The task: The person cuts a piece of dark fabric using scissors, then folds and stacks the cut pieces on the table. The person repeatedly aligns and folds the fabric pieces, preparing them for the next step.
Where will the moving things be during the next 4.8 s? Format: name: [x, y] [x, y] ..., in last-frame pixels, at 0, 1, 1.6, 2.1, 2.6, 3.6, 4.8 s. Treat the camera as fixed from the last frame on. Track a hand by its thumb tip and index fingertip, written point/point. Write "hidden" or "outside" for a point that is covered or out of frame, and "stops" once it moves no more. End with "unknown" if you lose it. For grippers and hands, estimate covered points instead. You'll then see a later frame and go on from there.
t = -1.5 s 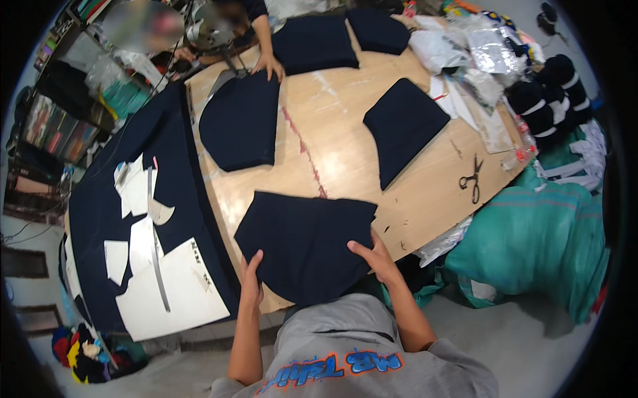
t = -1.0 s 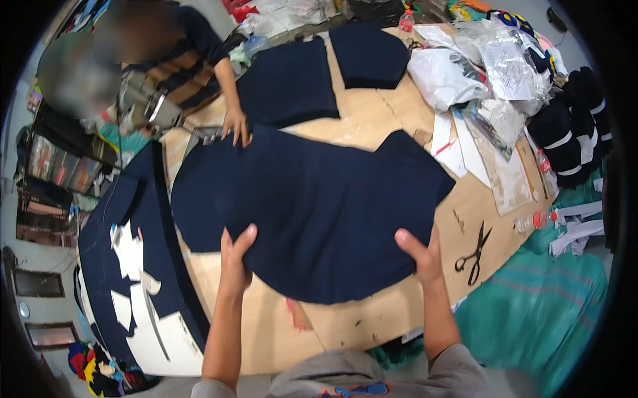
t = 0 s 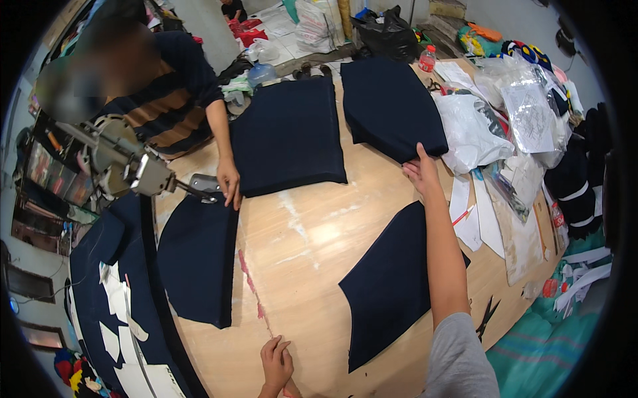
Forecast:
navy sleeve stack with rounded edge: [392, 107] [355, 131] [355, 131] [388, 113] [379, 112] stops
left hand: [286, 351]/[288, 344] [240, 295]/[209, 276] [237, 295]/[207, 276] [235, 298]/[206, 277] [233, 302]/[202, 283] [235, 304]/[206, 284] [271, 364]/[263, 352]
right hand: [416, 143]/[412, 153] [369, 382]/[371, 366] [368, 378]/[370, 366] [407, 160]/[412, 134] [397, 161]/[404, 138] [362, 342]/[356, 333] [320, 234]/[322, 229]

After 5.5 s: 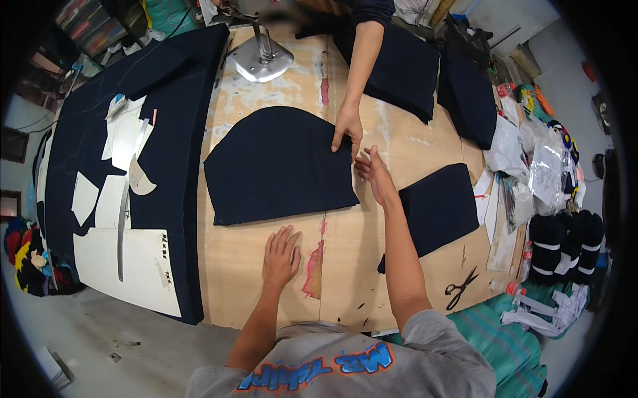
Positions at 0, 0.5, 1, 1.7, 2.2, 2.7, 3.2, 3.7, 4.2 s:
navy sleeve stack with rounded edge: [281, 169] [298, 177] [307, 181] [303, 199] [303, 211] [310, 280] [322, 274] [322, 274] [316, 268]
left hand: [296, 249]/[298, 232] [294, 248]/[296, 232] [268, 246]/[268, 238] [221, 180]/[206, 179] [223, 196]/[211, 194] [250, 284]/[240, 275] [257, 328]/[259, 314] [256, 336]/[263, 327] [365, 329]/[380, 317]
right hand: [376, 146]/[362, 150] [333, 181]/[348, 183] [332, 201]/[342, 211] [319, 247]/[330, 252] [323, 260]/[335, 264] [363, 307]/[369, 300] [386, 320]/[383, 315] [351, 348]/[354, 342] [361, 330]/[365, 324]

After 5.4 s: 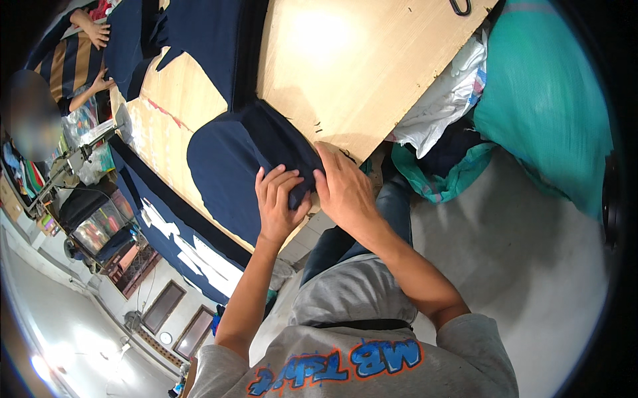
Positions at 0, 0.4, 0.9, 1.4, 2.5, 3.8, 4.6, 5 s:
navy sleeve stack with rounded edge: [249, 167] [250, 187] [247, 188] [242, 189] [263, 186] stops
black tailor's scissors: [460, 6] hidden hidden hidden hidden hidden [357, 201] [340, 220]
left hand: [304, 192]/[299, 179] [301, 236]/[299, 223] [301, 243]/[298, 229] [255, 151]/[260, 143] [258, 168]/[264, 157] [260, 187]/[275, 174] [260, 183]/[274, 172] [258, 189]/[265, 177]
right hand: [319, 172]/[321, 146] [311, 217]/[314, 199] [305, 213]/[307, 182] [290, 218]/[289, 188] [299, 166]/[302, 156] outside [339, 236]/[349, 216] [338, 242]/[343, 239]

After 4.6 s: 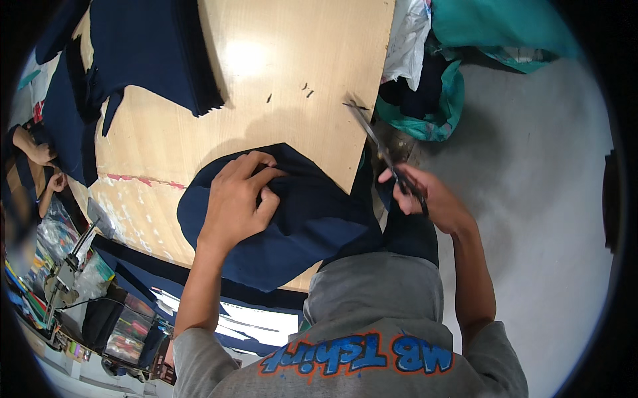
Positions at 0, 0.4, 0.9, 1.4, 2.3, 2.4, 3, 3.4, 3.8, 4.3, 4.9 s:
navy sleeve stack with rounded edge: [272, 214] [273, 214] [273, 214] [271, 216] [270, 216] [270, 217] [267, 219] [267, 224] [268, 226] [266, 220] [257, 223]
black tailor's scissors: [387, 157] [376, 193] [370, 195] [350, 192] [345, 183] [343, 182] [364, 149] [361, 122] [335, 76] [325, 73] [325, 73]
left hand: [267, 194]/[276, 176] [268, 201]/[269, 187] [267, 199]/[267, 186] [268, 201]/[270, 186] [273, 185]/[272, 172] [272, 186]/[272, 173] [274, 183]/[275, 164] [272, 180]/[272, 143] [277, 196]/[269, 171] [288, 194]/[269, 163] [214, 248]/[197, 244]
right hand: [389, 205]/[384, 181] [387, 217]/[388, 215] [381, 219]/[381, 215] [358, 200]/[351, 212] [361, 193]/[351, 208] [358, 192]/[349, 207] [363, 172]/[364, 178] [357, 163]/[375, 146] [346, 121]/[361, 81] [327, 149]/[313, 120] [291, 163]/[273, 134]

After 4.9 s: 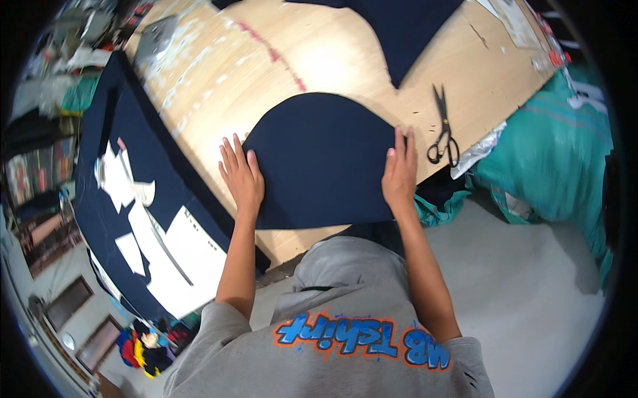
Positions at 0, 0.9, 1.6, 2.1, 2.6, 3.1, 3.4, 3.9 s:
navy sleeve stack with rounded edge: [324, 164] [324, 148] [323, 151] [324, 152] [320, 152] [313, 155] [319, 163] [498, 45]
left hand: [250, 154]/[235, 137] [253, 170]/[258, 177] [252, 174]/[253, 176] [252, 175]/[253, 176] [251, 174]/[250, 175] [246, 174]/[258, 174] [237, 168]/[239, 167] outside
right hand: [391, 150]/[399, 128] [385, 154]/[390, 151] [383, 170]/[399, 165] [385, 170]/[399, 167] [383, 171]/[401, 167] [373, 174]/[394, 160] [404, 179]/[408, 158] [557, 131]/[549, 118]

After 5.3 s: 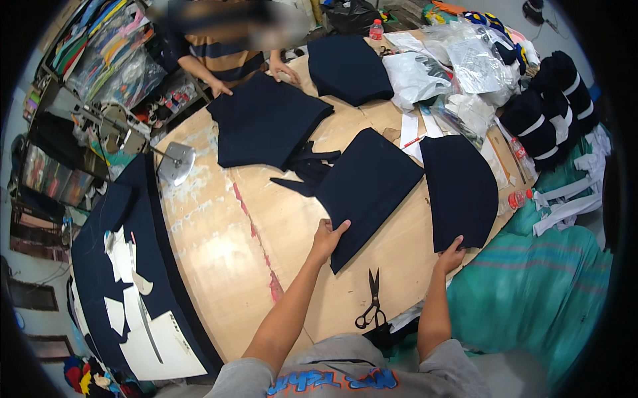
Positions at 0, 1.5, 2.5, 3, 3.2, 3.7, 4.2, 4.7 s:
folded navy fabric stack with pointed corner: [367, 189] [248, 300] [253, 297] [253, 297] [253, 297] [253, 297] [253, 297] [258, 302]
bunch of navy fabric scraps: [307, 169] [325, 243] [411, 340] hidden hidden hidden hidden hidden
wide angular navy fabric panel stack: [265, 121] [265, 121] [265, 121] [265, 121] [265, 121] [265, 121] [265, 121] [357, 155]
left hand: [349, 220]/[334, 224] [268, 299]/[261, 288] [263, 298]/[252, 283] [269, 303]/[256, 286] [274, 307]/[260, 290] [280, 308]/[265, 291] [230, 298]/[219, 287] [210, 300]/[208, 299]
right hand: [462, 234]/[456, 240] [288, 248]/[294, 231] [426, 330]/[424, 329] [399, 335]/[400, 334] [383, 345]/[383, 345] [364, 298]/[369, 280] [370, 221]/[389, 212] [392, 199]/[411, 193]

